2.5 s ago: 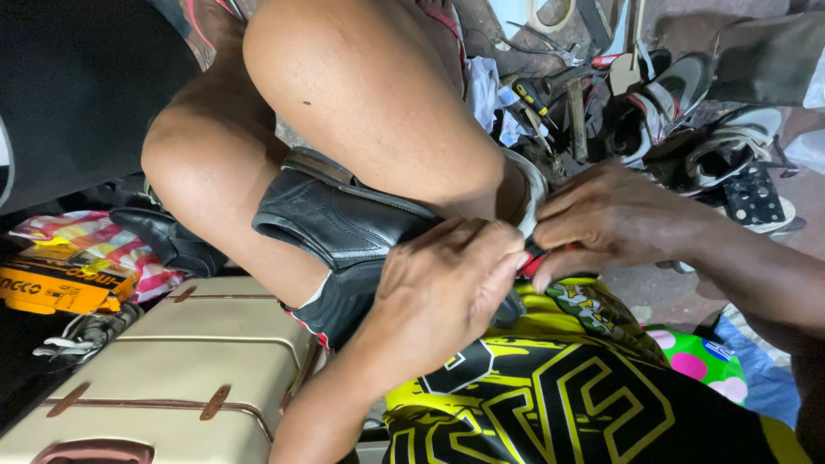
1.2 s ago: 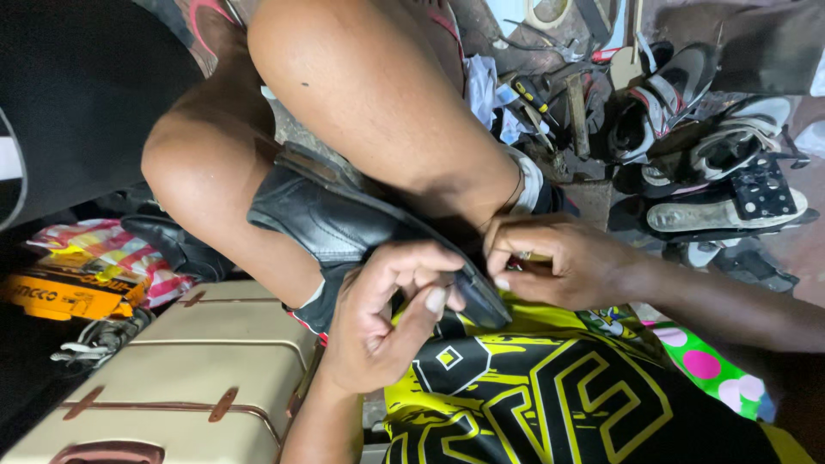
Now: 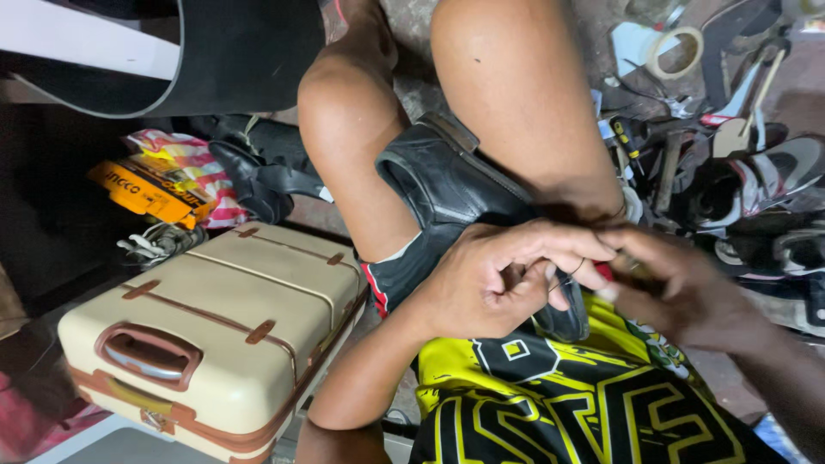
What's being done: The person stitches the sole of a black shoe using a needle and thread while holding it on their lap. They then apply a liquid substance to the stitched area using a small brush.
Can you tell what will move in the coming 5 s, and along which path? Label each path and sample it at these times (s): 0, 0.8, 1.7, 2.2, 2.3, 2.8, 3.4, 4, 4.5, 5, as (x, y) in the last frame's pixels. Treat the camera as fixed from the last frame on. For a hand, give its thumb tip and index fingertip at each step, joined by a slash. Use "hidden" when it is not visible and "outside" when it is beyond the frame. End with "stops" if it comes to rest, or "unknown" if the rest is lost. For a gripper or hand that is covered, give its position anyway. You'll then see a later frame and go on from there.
black leather shoe: (470, 200) (495, 200) (494, 199) (497, 194) (502, 188) (497, 194) (431, 248) (466, 249) (450, 239) (448, 245)
stitching awl: hidden (756, 235) hidden hidden hidden hidden (605, 277) (586, 264) (575, 264) (566, 261)
dark sewing thread: (574, 271) (696, 265) (611, 306) (629, 299) (636, 292) (640, 287) (597, 269) (580, 253) (378, 265) (345, 270)
left hand: (544, 265)/(601, 250) (592, 289)/(655, 240) (630, 318)/(661, 173) (647, 295)/(674, 147) (648, 294)/(674, 145) (652, 293)/(666, 147) (562, 290)/(553, 208) (421, 280)/(416, 278) (359, 248)/(354, 282) (291, 267)/(288, 271)
right hand: (596, 289)/(595, 260) (771, 270)/(742, 280) outside outside (787, 184)/(771, 151) (654, 295)/(636, 252) (606, 308)/(575, 253) (563, 315)/(543, 243) (538, 308)/(525, 249) (539, 298)/(528, 243)

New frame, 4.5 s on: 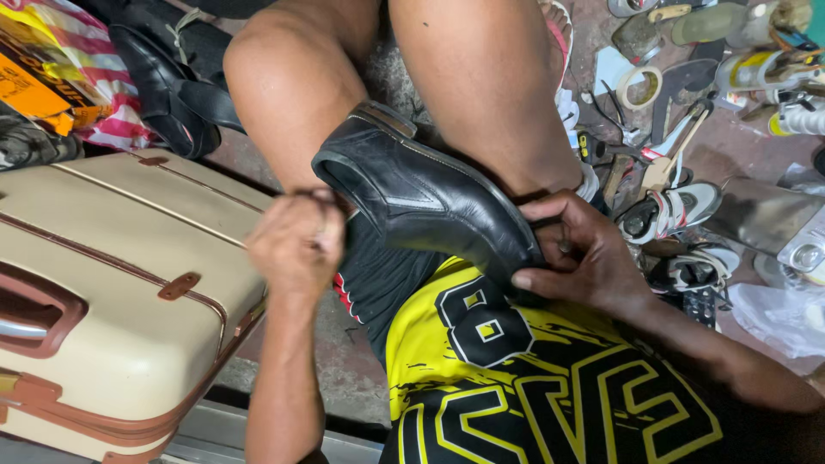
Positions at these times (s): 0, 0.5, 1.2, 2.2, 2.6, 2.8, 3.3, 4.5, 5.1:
black leather shoe: (436, 200) (429, 208) (442, 198) (418, 207) (417, 196) (418, 198) (412, 201) (437, 206) (411, 207)
stitching awl: (565, 242) (552, 240) (562, 268) (542, 285) (594, 252) (585, 235) (564, 216) (559, 160) (616, 128)
dark sewing thread: (348, 217) (299, 219) (326, 178) (326, 185) (316, 187) (320, 187) (324, 179) hidden hidden
left hand: (327, 193)/(315, 232) (229, 202)/(225, 206) (391, 213)/(386, 218) (401, 225)/(418, 213) (388, 221)/(408, 206) (387, 219)/(409, 198) (387, 212)/(398, 192) (389, 222)/(412, 210) (383, 220)/(388, 192)
right hand: (518, 284)/(515, 222) (518, 275)/(516, 217) (517, 300)/(528, 241) (495, 313)/(502, 243) (560, 301)/(539, 185) (552, 289)/(518, 201) (552, 240)/(558, 237) (542, 176)/(552, 196) (616, 119)/(584, 154)

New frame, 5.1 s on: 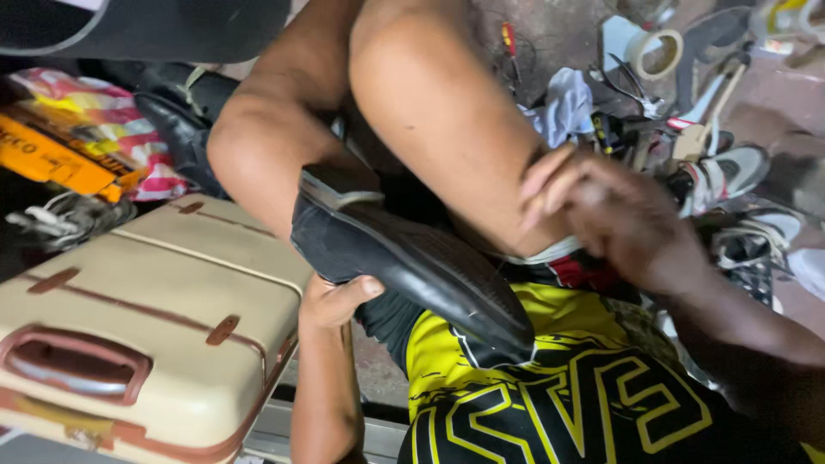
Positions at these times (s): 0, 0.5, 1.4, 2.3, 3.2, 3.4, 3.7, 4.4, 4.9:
black leather shoe: (406, 264) (402, 271) (401, 261) (402, 250) (435, 227) (433, 224) (432, 228) (442, 221) (441, 224)
stitching awl: (586, 193) (569, 290) (491, 325) (485, 313) (523, 261) (523, 260) (521, 262) (524, 255) (532, 259)
left hand: (380, 282)/(384, 251) (351, 309)/(357, 263) (358, 303)/(363, 250) (367, 292)/(375, 254) (486, 286)/(476, 247) (491, 281)/(483, 261) (492, 283)/(484, 268) (507, 270)/(492, 248) (467, 287)/(466, 238)
right hand: (585, 186)/(558, 219) (590, 288)/(556, 273) (537, 344)/(492, 321) (546, 342)/(488, 304) (570, 279)/(529, 252) (571, 274)/(534, 253) (573, 294)/(535, 257) (538, 256)/(548, 258) (556, 263)/(542, 258)

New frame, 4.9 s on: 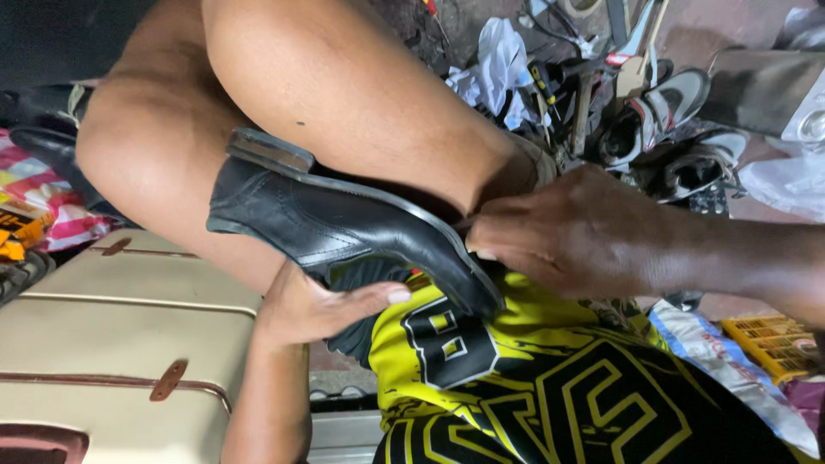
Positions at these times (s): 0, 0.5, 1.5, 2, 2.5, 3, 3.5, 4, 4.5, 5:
black leather shoe: (358, 232) (360, 236) (354, 240) (353, 234) (359, 243) (357, 239) (352, 246) (354, 247) (412, 224) (399, 226)
stitching awl: (469, 250) (496, 247) (496, 235) (485, 240) (477, 254) hidden hidden hidden hidden hidden
dark sewing thread: hidden (229, 286) hidden hidden hidden hidden hidden (502, 216) (529, 210) (526, 204)
left hand: (402, 297)/(391, 242) (157, 295)/(158, 304) (294, 260)/(313, 272) (356, 258)/(358, 231) (374, 276)/(377, 247) (368, 272)/(372, 244) (347, 282)/(354, 247) (288, 287)/(293, 258) (552, 246)/(551, 223) (518, 265)/(529, 232)
right hand: (496, 251)/(481, 247) (508, 240)/(495, 235) (519, 242)/(490, 229) (516, 247)/(489, 226) (533, 264)/(493, 243) (530, 253)/(507, 222) (497, 261)/(527, 219) (557, 224)/(596, 204) (553, 248)/(571, 211) (604, 227)/(552, 185)

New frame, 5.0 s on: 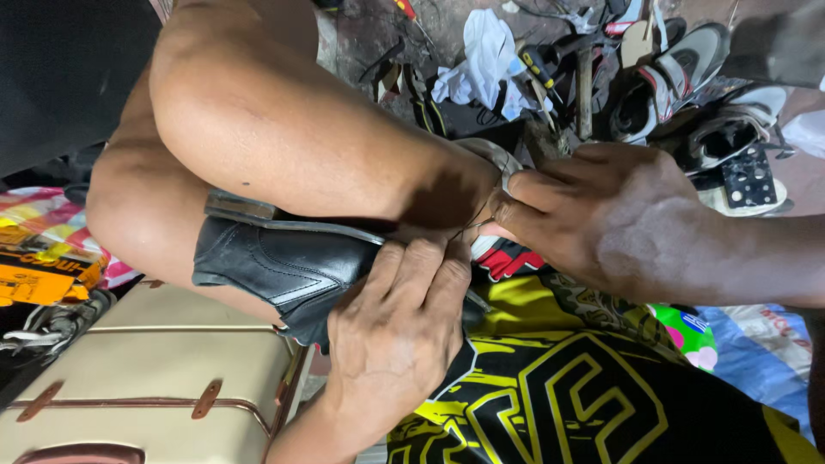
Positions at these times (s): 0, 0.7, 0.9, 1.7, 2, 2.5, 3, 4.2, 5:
black leather shoe: (322, 267) (281, 263) (266, 263) (303, 271) (325, 281) (333, 290) (333, 290) (305, 282) (330, 265)
stitching awl: hidden (497, 211) (490, 218) (467, 261) (466, 272) (530, 281) (437, 261) hidden (516, 238)
dark sewing thread: (474, 219) (444, 233) (430, 247) (419, 272) (411, 303) (393, 370) (495, 209) (466, 328) (469, 185)
left hand: (449, 288)/(456, 255) (399, 261)/(396, 238) (384, 260)/(377, 233) (400, 288)/(399, 274) (396, 342)/(387, 314) (368, 373)/(355, 336) (346, 406)/(316, 393) (468, 333)/(407, 212) (321, 322)/(307, 301)
right hand: (551, 236)/(488, 202) (480, 226)/(463, 201) (465, 251)/(463, 246) (455, 282)/(430, 261) (457, 292)/(457, 285) (521, 329)/(521, 332) (453, 294)/(418, 265) (549, 186)/(533, 169) (511, 250)/(461, 220)

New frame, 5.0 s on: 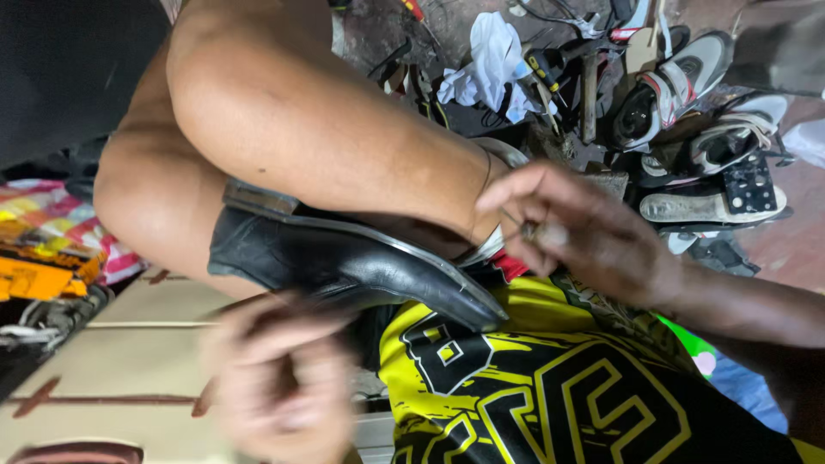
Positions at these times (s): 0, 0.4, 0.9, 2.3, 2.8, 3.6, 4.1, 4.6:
black leather shoe: (348, 260) (341, 262) (340, 263) (338, 280) (349, 288) (352, 293) (340, 298) (345, 287)
stitching awl: (534, 233) (492, 257) (496, 246) (465, 265) (502, 194) (407, 218) (421, 233) (499, 186)
dark sewing thread: (487, 180) (475, 242) (232, 312) (473, 181) stops
left hand: (338, 317)/(326, 295) (328, 297)/(333, 290) (174, 337)/(171, 376) (317, 300)/(308, 272) (309, 323)/(328, 302) (331, 324)/(336, 310) (365, 333)/(356, 290) (340, 346)/(325, 295)
right hand: (530, 244)/(477, 216) (456, 320)/(435, 242) (459, 299)/(448, 239) (470, 322)/(432, 252) (501, 220)/(486, 244) (396, 241)/(424, 262) (405, 255)/(420, 272) (525, 196)/(497, 176)

